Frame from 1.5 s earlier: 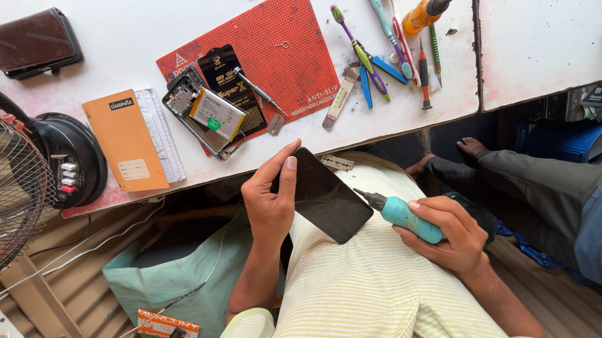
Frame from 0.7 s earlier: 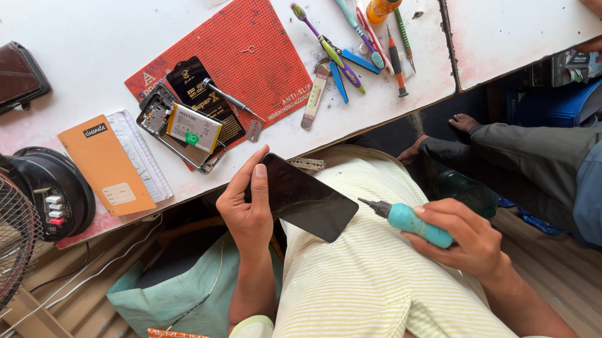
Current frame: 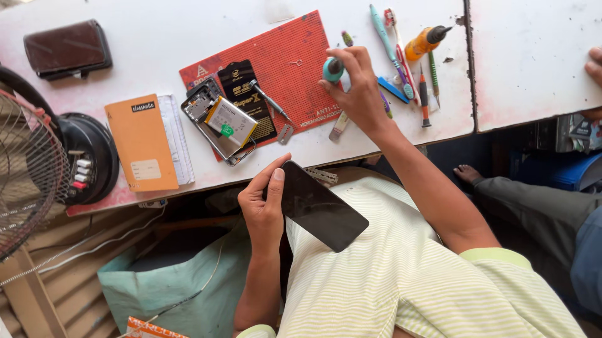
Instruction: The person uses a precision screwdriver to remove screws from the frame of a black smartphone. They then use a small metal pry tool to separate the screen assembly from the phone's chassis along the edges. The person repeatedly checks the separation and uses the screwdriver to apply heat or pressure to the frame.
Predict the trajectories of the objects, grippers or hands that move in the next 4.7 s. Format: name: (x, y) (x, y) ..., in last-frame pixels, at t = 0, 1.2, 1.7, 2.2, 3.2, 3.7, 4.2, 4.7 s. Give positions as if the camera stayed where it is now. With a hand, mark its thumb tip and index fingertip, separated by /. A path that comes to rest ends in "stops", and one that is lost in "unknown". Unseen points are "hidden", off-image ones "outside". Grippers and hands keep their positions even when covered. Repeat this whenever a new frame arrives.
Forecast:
black smartphone screen panel: (320, 207) (332, 219) (327, 218) (318, 218) (310, 219) (325, 221) (341, 215) (344, 217)
thin metal razor blade: (323, 176) (350, 197) (347, 204) (358, 216) (371, 233) (361, 208) (342, 185) (350, 188)
left hand: (279, 171)/(283, 154) (296, 190)/(306, 172) (283, 189)/(297, 173) (265, 189)/(283, 173) (249, 192)/(270, 177) (274, 195)/(292, 182) (310, 196)/(322, 172) (316, 196)/(330, 173)
right hand: (313, 80)/(324, 38) (344, 197)/(342, 187) (347, 205)/(345, 194) (358, 220)/(354, 210) (373, 240)/(367, 229) (368, 213)/(369, 203) (350, 190)/(352, 177) (355, 189)/(356, 179)

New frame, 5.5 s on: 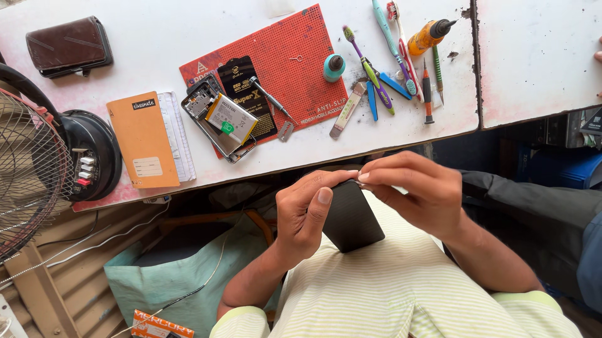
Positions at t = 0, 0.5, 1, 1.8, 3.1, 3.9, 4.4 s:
black smartphone screen panel: (350, 216) (354, 220) (356, 223) (359, 223) (362, 220) (355, 221) (349, 222)
thin metal razor blade: (363, 183) (360, 190) (358, 195) (357, 198) (370, 191) (361, 192) (352, 197)
left hand: (330, 186)/(352, 171) (343, 208)/(341, 187) (352, 212)/(342, 195) (350, 214)/(343, 198) (352, 204)/(350, 191) (337, 204)/(344, 187) (329, 204)/(335, 188)
right hand: (366, 182)/(366, 173) (369, 192)/(367, 180) (366, 200)/(365, 188) (365, 204)/(363, 192) (378, 198)/(378, 184) (367, 195)/(370, 185) (356, 201)/(359, 189)

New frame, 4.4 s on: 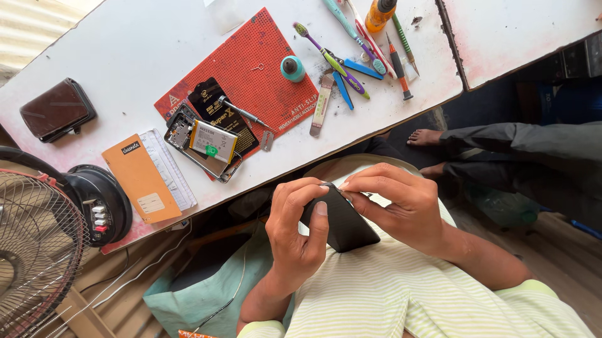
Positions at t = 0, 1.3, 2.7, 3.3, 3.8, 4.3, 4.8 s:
black smartphone screen panel: (343, 219) (333, 220) (311, 218) (315, 218) (325, 217) (339, 219) (343, 218)
thin metal razor blade: (343, 192) (345, 206) (371, 232) (347, 216) (340, 201) (334, 188) (335, 185)
left hand: (321, 205)/(322, 188) (308, 204)/(309, 189) (266, 202)/(256, 190) (282, 207)/(274, 189) (292, 212)/(290, 188) (306, 210)/(307, 186) (313, 210)/(314, 187)
right hand: (349, 195)/(348, 183) (351, 213)/(346, 201) (375, 239)/(368, 228) (352, 224)/(348, 213) (346, 208)/(343, 199) (341, 193)/(342, 184) (341, 187)/(341, 179)

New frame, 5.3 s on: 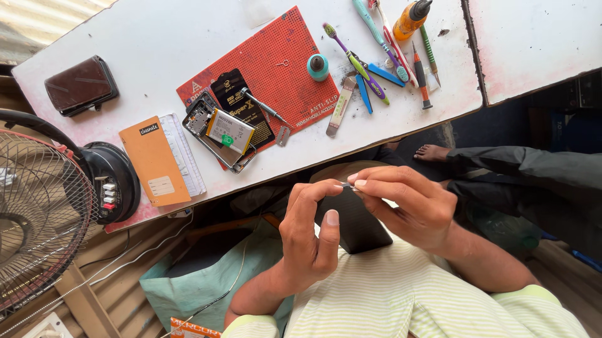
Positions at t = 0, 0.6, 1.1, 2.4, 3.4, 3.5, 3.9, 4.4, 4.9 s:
black smartphone screen panel: (357, 221) (368, 219) (373, 217) (374, 224) (380, 232) (383, 232) (391, 231) stops
thin metal razor blade: (353, 187) (399, 186) (393, 188) (394, 186) (407, 214) (410, 215) (415, 213) (423, 203) (413, 206)
left hand: (331, 212)/(335, 189) (357, 220)/(356, 184) (365, 221)/(368, 183) (360, 209)/(370, 190) (363, 221)/(380, 207) (370, 223)/(384, 209) (380, 221)/(393, 209) (380, 213)/(395, 202) (379, 209)/(393, 203)
right hand: (358, 190)/(361, 180) (396, 191)/(393, 179) (400, 192)/(395, 180) (401, 195)/(395, 181) (420, 222)/(415, 207) (421, 222)/(419, 208) (427, 216)/(423, 203) (427, 210)/(422, 198) (421, 210)/(418, 198)

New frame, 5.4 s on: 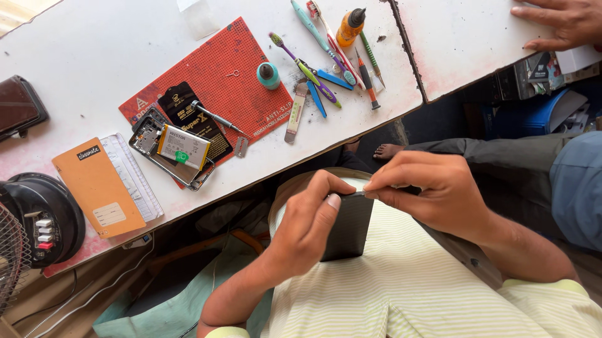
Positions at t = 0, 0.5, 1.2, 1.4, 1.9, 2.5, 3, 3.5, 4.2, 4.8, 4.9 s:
black smartphone screen panel: (345, 227) (338, 225) (324, 220) (327, 218) (337, 219) (339, 221) (345, 222) (348, 204) (322, 216) (326, 221) (327, 222)
thin metal razor blade: (370, 192) (375, 183) (346, 180) (351, 176) (357, 177) (360, 176) (374, 185) (374, 174) (351, 184) (332, 188) (330, 189)
left hand: (335, 195)/(348, 192) (320, 190)/(338, 187) (290, 192)/(311, 180) (300, 192)/(317, 177) (322, 189)/(333, 177) (327, 189)/(340, 181) (347, 210)/(346, 186) (375, 209)/(334, 165) (352, 210)/(303, 176) (318, 212)/(319, 191) (319, 213)/(320, 192)
right hand: (374, 196)/(370, 185) (369, 195)/(362, 183) (348, 187)/(342, 178) (349, 182)/(346, 172) (363, 181)/(358, 170) (364, 180)/(359, 170) (379, 192)/(374, 179) (374, 180)/(371, 169) (350, 192)/(344, 180) (341, 197)/(337, 183) (340, 199)/(335, 184)

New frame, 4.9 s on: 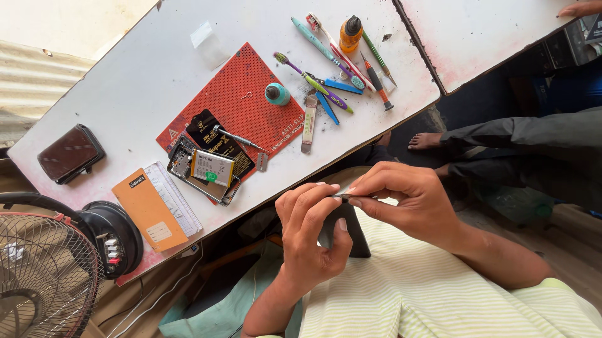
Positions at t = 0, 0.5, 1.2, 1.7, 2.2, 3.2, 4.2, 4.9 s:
black smartphone screen panel: (347, 229) (346, 227) (347, 229) (344, 230) (341, 232) (335, 233) (332, 232) (322, 228)
thin metal razor blade: (350, 195) (345, 196) (343, 197) (346, 199) (335, 201) (325, 209) (331, 211) (351, 224)
left hand: (340, 220)/(337, 201) (336, 219)/(334, 200) (331, 217)/(334, 200) (321, 211)/(330, 199) (317, 212)/(325, 199) (305, 212)/(308, 200) (304, 213)/(304, 199) (294, 215)/(289, 198)
right hand: (361, 205)/(354, 190) (356, 206)/(352, 193) (353, 207)/(349, 196) (348, 206)/(344, 193) (341, 211)/(341, 200) (335, 217)/(330, 206) (337, 217)/(331, 206) (350, 229)/(343, 222)

